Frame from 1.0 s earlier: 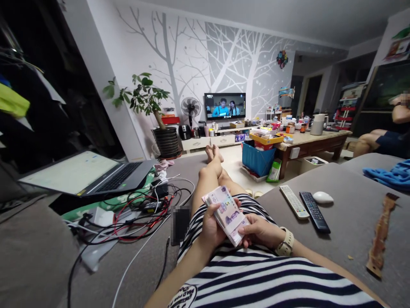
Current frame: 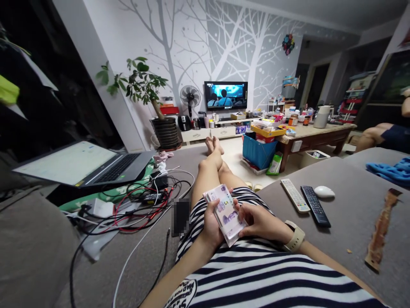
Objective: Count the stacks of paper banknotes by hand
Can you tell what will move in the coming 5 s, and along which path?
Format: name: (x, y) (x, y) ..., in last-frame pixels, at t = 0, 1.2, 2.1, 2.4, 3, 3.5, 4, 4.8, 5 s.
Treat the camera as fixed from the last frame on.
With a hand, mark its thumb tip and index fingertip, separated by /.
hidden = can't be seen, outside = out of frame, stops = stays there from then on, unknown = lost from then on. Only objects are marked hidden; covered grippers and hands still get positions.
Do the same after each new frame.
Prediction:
left hand: (220, 199)/(228, 188) (218, 196)/(230, 187) (213, 196)/(221, 185) (213, 195)/(222, 185) (212, 194)/(220, 183) (208, 193)/(217, 182) stops
right hand: (237, 238)/(242, 223) (237, 236)/(241, 223) (238, 240)/(242, 227) (237, 241)/(242, 229) (233, 214)/(238, 213) (236, 243)/(227, 214) (234, 244)/(229, 213) (233, 242)/(230, 216) (235, 238)/(231, 215)

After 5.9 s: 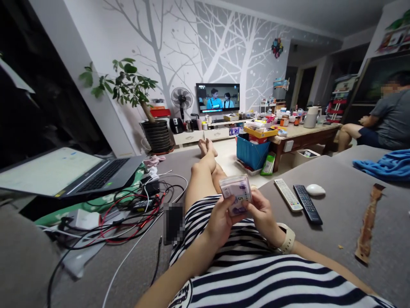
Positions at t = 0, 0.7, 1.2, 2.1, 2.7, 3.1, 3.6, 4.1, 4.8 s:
stack of purple banknotes: (236, 195) (244, 204) (235, 201) (234, 203) (232, 203) (231, 203) (235, 215) stops
left hand: (232, 195)/(238, 190) (237, 205)/(244, 205) (227, 202)/(234, 201) (231, 205)/(234, 205) (225, 203)/(231, 202) (222, 201)/(229, 200) (226, 201)/(230, 200) (229, 203)/(232, 202) (225, 201)/(231, 199)
right hand: (244, 202)/(240, 201) (251, 194)/(242, 201) (253, 196)/(246, 191) (242, 196)/(247, 203) (243, 197)/(246, 205) (244, 205)/(243, 211) (245, 204)/(248, 214) (244, 199)/(248, 206) (243, 204)/(245, 211)

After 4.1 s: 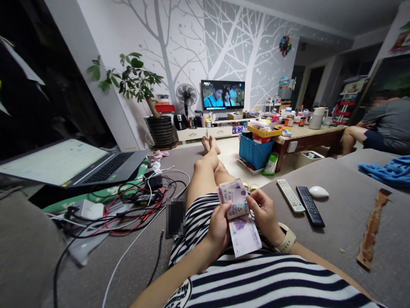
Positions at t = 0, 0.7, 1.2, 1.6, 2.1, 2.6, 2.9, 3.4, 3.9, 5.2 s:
stack of purple banknotes: (238, 214) (237, 215) (237, 213) (234, 206) (234, 208) (233, 209) (239, 211) (228, 213) (221, 209) (223, 210)
left hand: (231, 200)/(234, 200) (228, 199)/(233, 197) (226, 197)/(234, 195) (228, 194)/(235, 195) (229, 195)/(235, 197) (229, 195)/(236, 196) (236, 198)/(236, 196) (220, 193)/(228, 185) (207, 191)/(216, 180) (208, 191)/(226, 189)
right hand: (246, 197)/(250, 205) (246, 202)/(247, 210) (252, 202)/(246, 204) (235, 217)/(241, 186) (238, 212)/(242, 185) (238, 209)/(232, 203) (241, 201)/(237, 203) unknown

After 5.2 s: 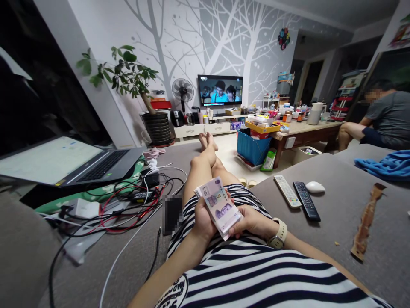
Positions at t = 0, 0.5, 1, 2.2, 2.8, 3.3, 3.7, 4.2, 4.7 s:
stack of purple banknotes: (219, 207) (219, 206) (228, 196) (233, 210) (234, 208) (234, 209) (230, 204) (232, 206) (233, 209)
left hand: (203, 189)/(222, 186) (206, 188)/(222, 186) (223, 191)/(224, 189) (223, 192)/(234, 193) (232, 198)/(233, 188) (224, 191)/(232, 186) (220, 188)/(229, 184) (224, 187)/(232, 184) (225, 194)/(233, 191)
right hand: (228, 235)/(225, 228) (230, 216)/(224, 211) (235, 197)/(233, 199) (246, 202)/(242, 212) (238, 191)/(244, 195) (240, 193)/(241, 198) (239, 200)/(240, 203) (241, 198)/(241, 205) (243, 198)/(243, 208)

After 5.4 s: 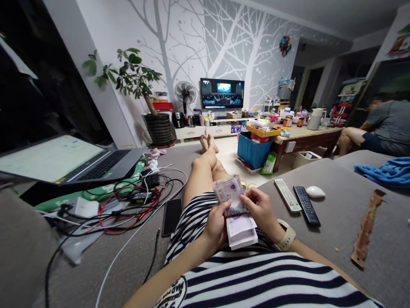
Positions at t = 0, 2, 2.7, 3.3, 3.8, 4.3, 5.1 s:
right hand: (240, 196)/(247, 205) (234, 210)/(238, 184) (237, 189)/(243, 196) (241, 196)/(241, 202) (241, 193)/(240, 200) (240, 199)/(241, 206) (242, 202)/(241, 211)

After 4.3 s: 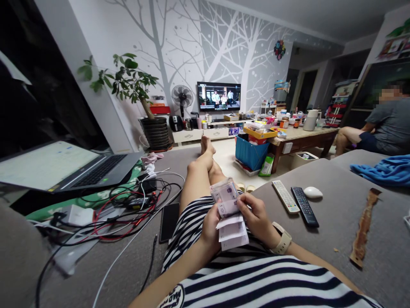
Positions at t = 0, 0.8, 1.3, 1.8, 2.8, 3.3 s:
left hand: (217, 197)/(228, 194) (223, 200)/(230, 198) (225, 202)/(230, 199) (222, 199)/(229, 194) (221, 197)/(228, 192) unknown

